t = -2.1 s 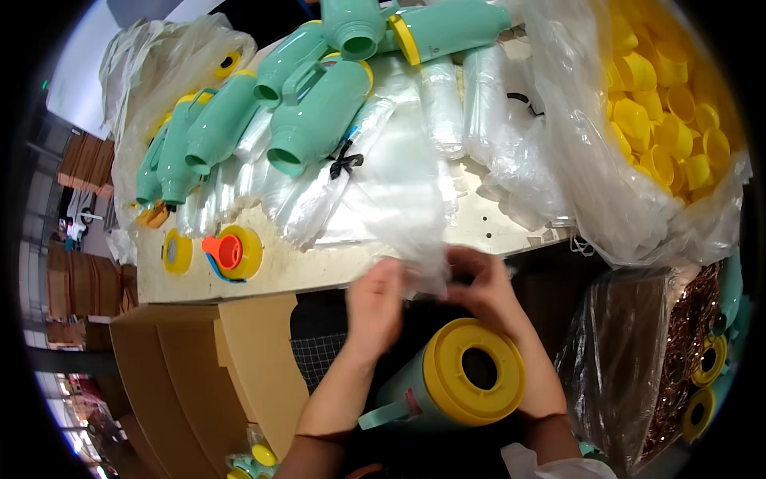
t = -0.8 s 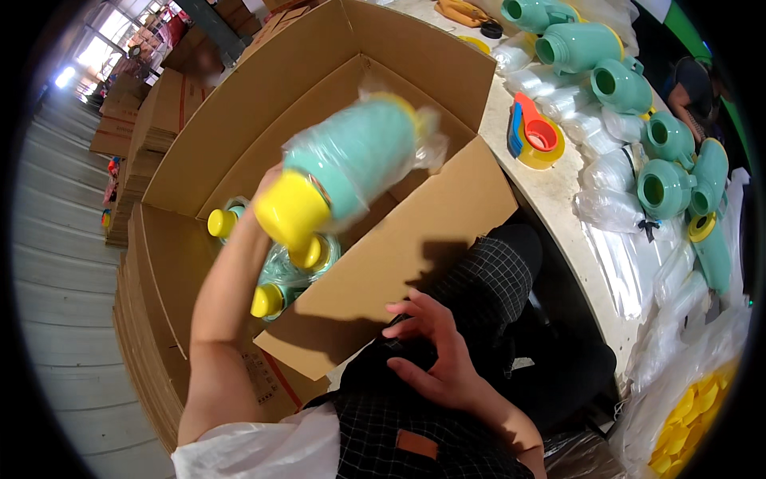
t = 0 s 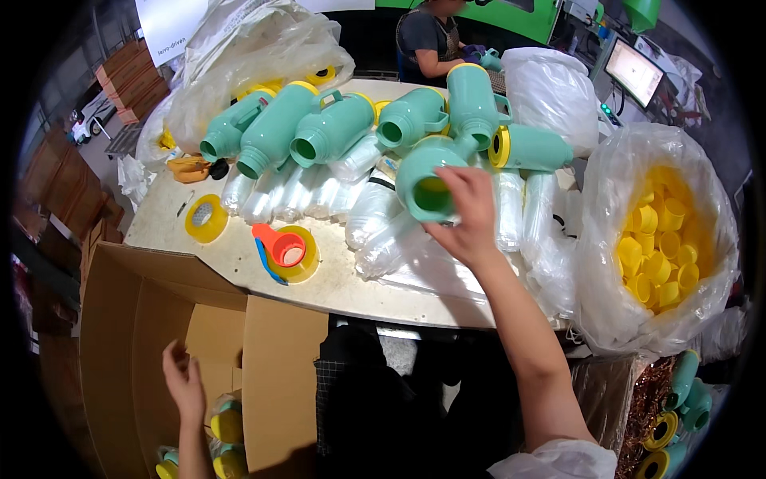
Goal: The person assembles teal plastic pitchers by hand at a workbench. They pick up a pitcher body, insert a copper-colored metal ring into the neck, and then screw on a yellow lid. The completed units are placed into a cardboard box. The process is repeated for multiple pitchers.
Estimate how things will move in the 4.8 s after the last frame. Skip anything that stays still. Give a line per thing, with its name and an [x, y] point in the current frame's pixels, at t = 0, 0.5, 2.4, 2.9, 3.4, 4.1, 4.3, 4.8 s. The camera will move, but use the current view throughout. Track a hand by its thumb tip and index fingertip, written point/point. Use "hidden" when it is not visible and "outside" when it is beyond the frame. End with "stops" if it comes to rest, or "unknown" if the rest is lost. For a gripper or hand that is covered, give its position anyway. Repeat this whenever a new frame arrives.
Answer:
teal pitcher with yellow base: [433, 177] [440, 429] [431, 422] [429, 428] [436, 424] [433, 392] [448, 397] [409, 342]
copper ring: hidden hidden [446, 396] [438, 416] [448, 419] [446, 416] stops
yellow cup lid: hidden hidden hidden hidden hidden hidden [634, 290] [457, 432]
left hand: [192, 363]/[175, 342] [453, 368]/[475, 349] [436, 384]/[431, 351] [417, 400]/[424, 372] [431, 372]/[440, 357] [404, 400]/[409, 381] [420, 404]/[420, 387] [376, 374]/[372, 354]
right hand: [431, 218]/[440, 170] [506, 393]/[515, 374] [466, 387]/[462, 364] [467, 389]/[460, 374] [474, 379]/[466, 354] [620, 280]/[634, 272] [628, 272]/[637, 273] [464, 448]/[494, 391]

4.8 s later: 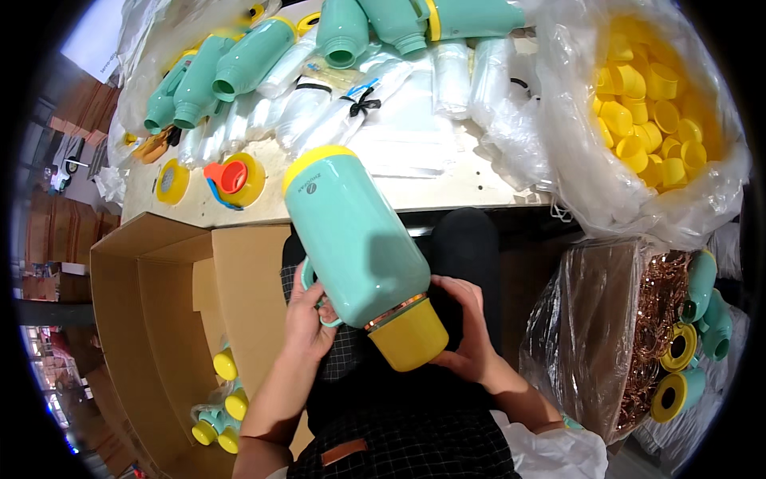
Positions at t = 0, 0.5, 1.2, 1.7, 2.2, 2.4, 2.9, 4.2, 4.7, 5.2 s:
teal pitcher with yellow base: [353, 237] [440, 317] [428, 304] [428, 304] [310, 297] [188, 316] [256, 315] [230, 315] [215, 317] [215, 317]
yellow cup lid: [409, 335] hidden hidden [361, 360] [337, 378] [230, 398] [208, 262] [224, 330] [211, 327] [211, 327]
clear plastic bag: hidden hidden [422, 154] [467, 191] [304, 282] [174, 312] [250, 304] [214, 306] hidden hidden
teal pitcher with yellow base: [254, 57] [254, 57] [254, 57] [254, 57] [254, 57] [254, 57] [254, 57] [317, 76] [371, 345] [393, 327]
left hand: [322, 277]/[318, 257] [409, 321]/[408, 289] [400, 162]/[411, 175] [406, 227]/[407, 214] [292, 361]/[266, 341] [178, 354]/[179, 341] [238, 332]/[243, 337] [237, 343]/[207, 328] [293, 258]/[332, 217] [378, 265]/[376, 230]
right hand: [423, 355]/[443, 283] [473, 289]/[458, 243] [438, 193]/[441, 179] [529, 226]/[523, 231] [370, 377]/[363, 332] [288, 418]/[245, 374] [282, 181]/[282, 173] outside [351, 254]/[342, 220] [645, 278]/[642, 282]

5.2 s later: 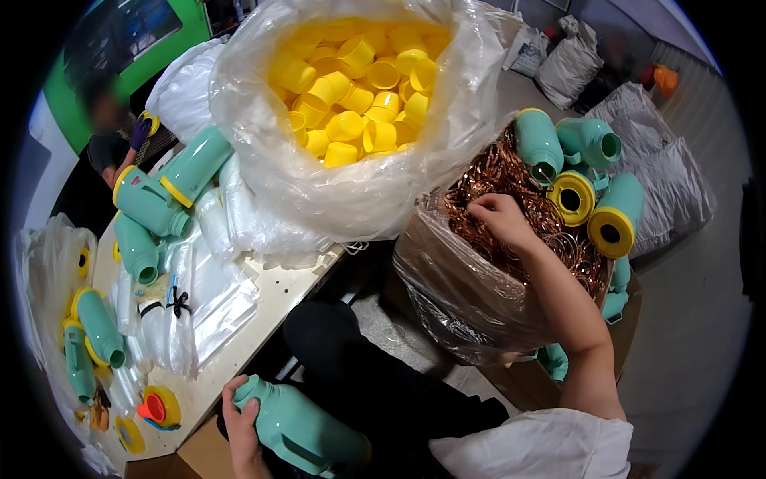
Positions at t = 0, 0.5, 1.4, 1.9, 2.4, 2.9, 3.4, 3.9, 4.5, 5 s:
teal pitcher with yellow base: [304, 431] [304, 432] [287, 442] [292, 441] [313, 454] [283, 405] [272, 382] [233, 383] [307, 397] [300, 396]
copper ring: hidden [513, 201] [275, 430] [289, 440] [325, 466] [280, 444] [328, 416] [285, 400] hidden hidden
yellow cup lid: hidden hidden hidden hidden hidden hidden [363, 144] [302, 408] hidden hidden
left hand: [255, 402]/[244, 379] [255, 406]/[242, 386] [255, 426]/[242, 402] [278, 443]/[250, 420] [270, 436]/[276, 424] [289, 446]/[288, 427] [285, 430]/[261, 408] [261, 434]/[236, 416] [242, 348]/[241, 343] [221, 328]/[233, 332]
right hand: [469, 209]/[474, 212] [509, 195]/[511, 204] [281, 418]/[272, 398] [296, 419]/[289, 407] [269, 414]/[266, 413] [316, 458]/[286, 432] [387, 152]/[387, 141] [328, 411]/[288, 361] [324, 386]/[282, 346] [251, 329]/[257, 319]

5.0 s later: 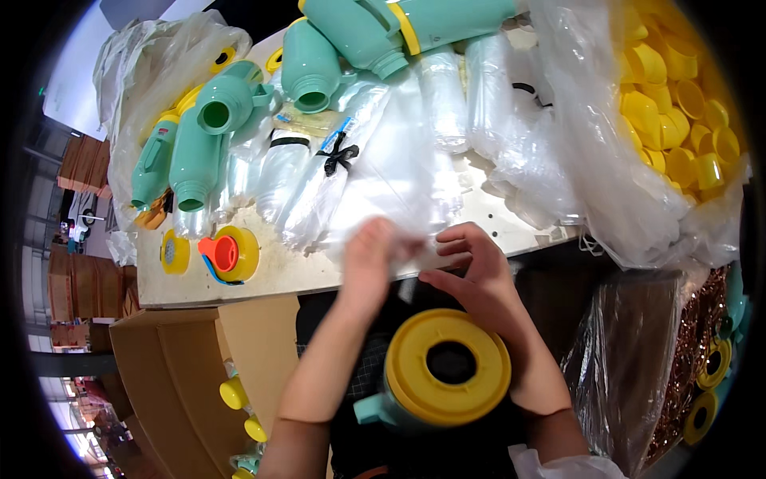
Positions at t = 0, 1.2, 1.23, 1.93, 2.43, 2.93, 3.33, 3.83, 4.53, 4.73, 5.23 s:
teal pitcher with yellow base: [433, 377] [313, 352] [286, 357] [268, 429] hidden hidden hidden [250, 449] stops
yellow cup lid: hidden [389, 422] [368, 426] [263, 435] hidden hidden hidden [243, 455] stops
clear plastic bag: [389, 204] [311, 328] [283, 332] [266, 420] hidden hidden hidden [248, 441] stops
teal pitcher with yellow base: [231, 99] [231, 99] [231, 99] [231, 99] [238, 88] [305, 246] [406, 404] [414, 413] [396, 424] [393, 424] [389, 421]
copper ring: hidden hidden hidden hidden hidden hidden [698, 321] [492, 336] [392, 385] [392, 400] [387, 399]
left hand: [386, 226]/[399, 239] [342, 412]/[329, 400] [325, 418]/[311, 408] [282, 451]/[273, 452] [243, 137]/[205, 111] unknown
right hand: [433, 259]/[447, 251] [371, 435]/[357, 386] [353, 442]/[335, 389] [362, 366]/[346, 329] [356, 307]/[356, 272] [465, 322]/[466, 309] [698, 327]/[700, 318] [553, 358]/[555, 352] [430, 392]/[417, 393] [426, 394]/[426, 391] [414, 397]/[424, 391]

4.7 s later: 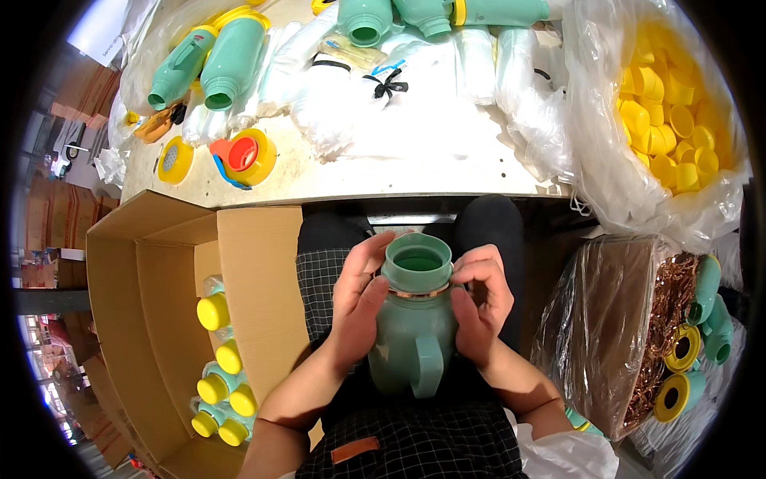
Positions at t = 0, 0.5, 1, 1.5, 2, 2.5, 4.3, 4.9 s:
teal pitcher with yellow base: [414, 323] [410, 321] [416, 324] [419, 323] [411, 334] [478, 327] [458, 312] [461, 307]
copper ring: [418, 293] [410, 294] [419, 309] [420, 312] [412, 344] [492, 350] hidden hidden
left hand: [393, 280]/[392, 231] [381, 291]/[374, 268] [395, 301]/[377, 284] [398, 301]/[389, 258] [379, 290]/[392, 272] [360, 285]/[367, 278] [430, 146]/[425, 141] [452, 169]/[454, 175]
right hand: [450, 291]/[455, 281] [440, 292]/[453, 281] [445, 300]/[459, 294] [455, 289]/[456, 261] [425, 279]/[413, 257] [494, 340]/[521, 253] [498, 291]/[482, 233] [473, 207]/[474, 187]

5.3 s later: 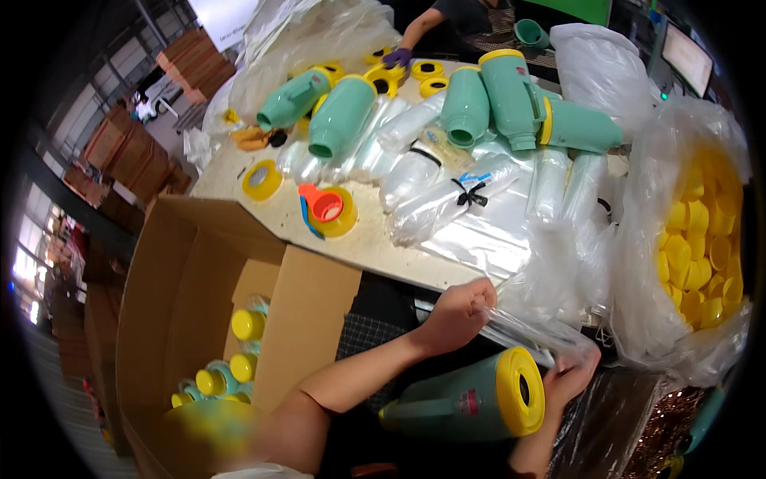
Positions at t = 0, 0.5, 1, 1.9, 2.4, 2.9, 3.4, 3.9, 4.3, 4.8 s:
teal pitcher with yellow base: [467, 401] [413, 382] [209, 306] [226, 344] stops
yellow cup lid: [387, 416] [274, 368] [221, 334] [216, 345] stops
clear plastic bag: [541, 299] [443, 341] [206, 295] [225, 335] stops
teal pitcher with yellow base: [466, 105] [466, 105] [466, 105] [437, 99] [430, 404] [424, 400] [448, 402] [430, 397] stops
copper ring: hidden hidden hidden hidden hidden [653, 395] [586, 341] [451, 353] [437, 376] [432, 387]
left hand: [491, 316]/[488, 313] [383, 431]/[366, 397] [223, 367]/[222, 363] [254, 322]/[245, 305] [399, 337]/[436, 309] [421, 340]/[435, 308] [440, 336]/[463, 302] [430, 349]/[449, 310] [420, 360]/[426, 329] [415, 371]/[422, 340]
right hand: [585, 349]/[582, 338] [428, 428]/[436, 400] [253, 409]/[237, 356] [465, 144]/[479, 146] [501, 355]/[514, 347] [657, 392]/[652, 398] [592, 356]/[587, 342] [476, 337]/[467, 325] [469, 369]/[463, 339] [465, 377]/[467, 347]

